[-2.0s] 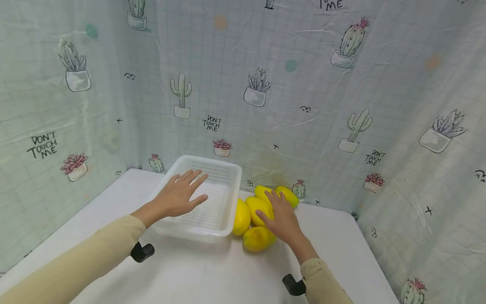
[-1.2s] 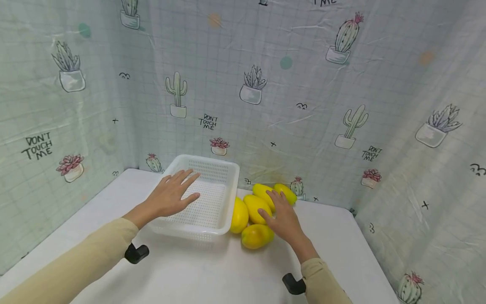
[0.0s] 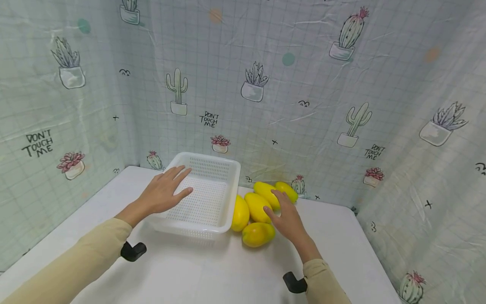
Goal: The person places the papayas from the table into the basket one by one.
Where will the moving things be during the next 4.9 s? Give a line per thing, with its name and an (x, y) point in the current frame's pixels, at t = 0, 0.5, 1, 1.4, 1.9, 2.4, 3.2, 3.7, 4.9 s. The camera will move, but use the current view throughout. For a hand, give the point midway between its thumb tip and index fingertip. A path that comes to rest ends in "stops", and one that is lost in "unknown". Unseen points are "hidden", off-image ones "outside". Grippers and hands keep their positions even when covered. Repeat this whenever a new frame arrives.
right hand: (267, 200) (268, 200) (270, 201) (270, 201) (271, 201) (271, 202) (269, 205) (268, 208) (270, 211)

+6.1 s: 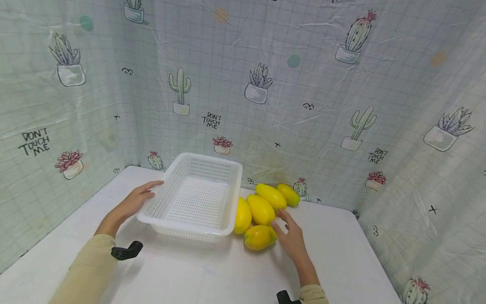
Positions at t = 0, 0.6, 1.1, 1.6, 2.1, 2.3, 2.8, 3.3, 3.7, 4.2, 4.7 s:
right hand: (273, 216) (274, 219) (274, 220) (274, 221) (274, 224) (273, 225) (271, 227) (270, 230) (269, 231) (267, 236) (262, 239)

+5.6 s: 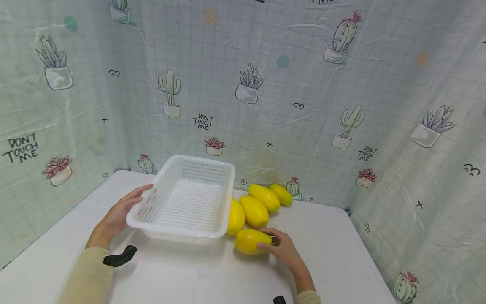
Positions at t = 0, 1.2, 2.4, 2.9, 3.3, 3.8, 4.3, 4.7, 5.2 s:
yellow papaya with green tip: (253, 241) (254, 235) (255, 230) (255, 227) (251, 225) (250, 220) (246, 215) (243, 212) (237, 211)
right hand: (256, 237) (258, 232) (260, 227) (260, 224) (257, 222) (255, 217) (252, 213) (248, 209) (243, 208)

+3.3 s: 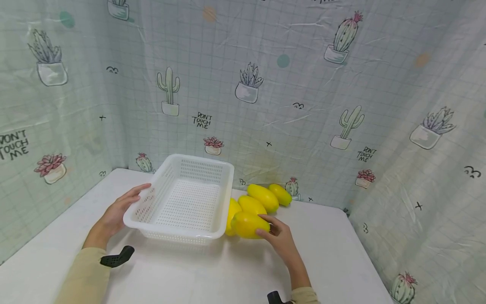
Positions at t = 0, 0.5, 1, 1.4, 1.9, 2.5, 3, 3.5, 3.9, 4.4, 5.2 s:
yellow papaya with green tip: (251, 225) (249, 221) (245, 216) (242, 212) (236, 211) (233, 209) (230, 207) (228, 207) (226, 207) (223, 209) (219, 210)
right hand: (256, 222) (254, 217) (251, 213) (247, 210) (242, 208) (239, 206) (236, 205) (233, 204) (231, 203) (228, 202) (225, 203)

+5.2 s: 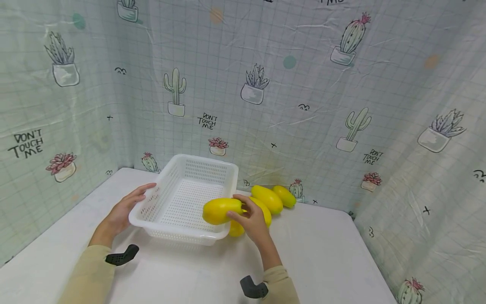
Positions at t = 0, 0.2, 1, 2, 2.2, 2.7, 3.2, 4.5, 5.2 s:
yellow papaya with green tip: (222, 211) (200, 223) stops
right hand: (229, 204) (228, 206) (232, 206) (236, 208) (237, 209) (238, 210) (237, 212) (237, 215) (235, 215)

